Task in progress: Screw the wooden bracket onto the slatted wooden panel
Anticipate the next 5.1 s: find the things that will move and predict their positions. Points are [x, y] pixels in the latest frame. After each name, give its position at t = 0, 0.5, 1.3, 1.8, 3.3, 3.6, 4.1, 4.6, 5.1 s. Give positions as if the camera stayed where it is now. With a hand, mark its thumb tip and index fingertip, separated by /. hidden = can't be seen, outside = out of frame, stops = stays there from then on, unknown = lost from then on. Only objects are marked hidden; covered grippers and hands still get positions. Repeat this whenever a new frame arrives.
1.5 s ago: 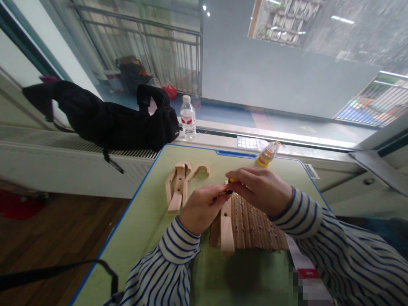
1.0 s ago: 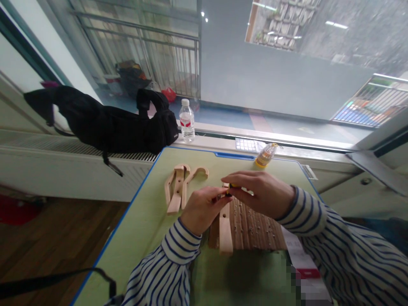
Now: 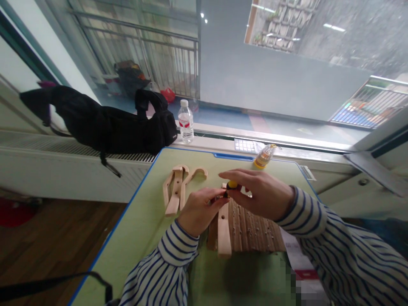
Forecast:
yellow and black screwdriver: [231, 186] [228, 187] [223, 186] [221, 185] [221, 185] [221, 185] [221, 185] [224, 184] [232, 183]
left hand: [226, 199]/[229, 193] [225, 199]/[228, 194] [223, 243]/[224, 219] unknown
right hand: [230, 194]/[219, 178] [226, 191]/[220, 183] [221, 191]/[215, 184] [220, 191]/[213, 183] [219, 190]/[213, 185] [219, 191]/[213, 185] [219, 191]/[213, 185] [222, 191]/[215, 184] [228, 188]/[223, 182]

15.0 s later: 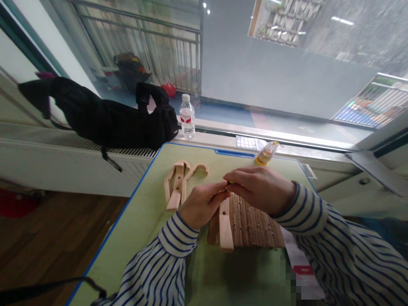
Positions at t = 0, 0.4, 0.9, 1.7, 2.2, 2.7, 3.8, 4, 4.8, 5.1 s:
right hand: [229, 188]/[225, 185] [230, 188]/[228, 186] [236, 193]/[224, 180] [236, 189]/[231, 183] [236, 191]/[226, 177] [236, 188]/[228, 183] [236, 191]/[223, 183] [234, 189]/[226, 185] [232, 188]/[223, 179] [235, 189]/[222, 182]

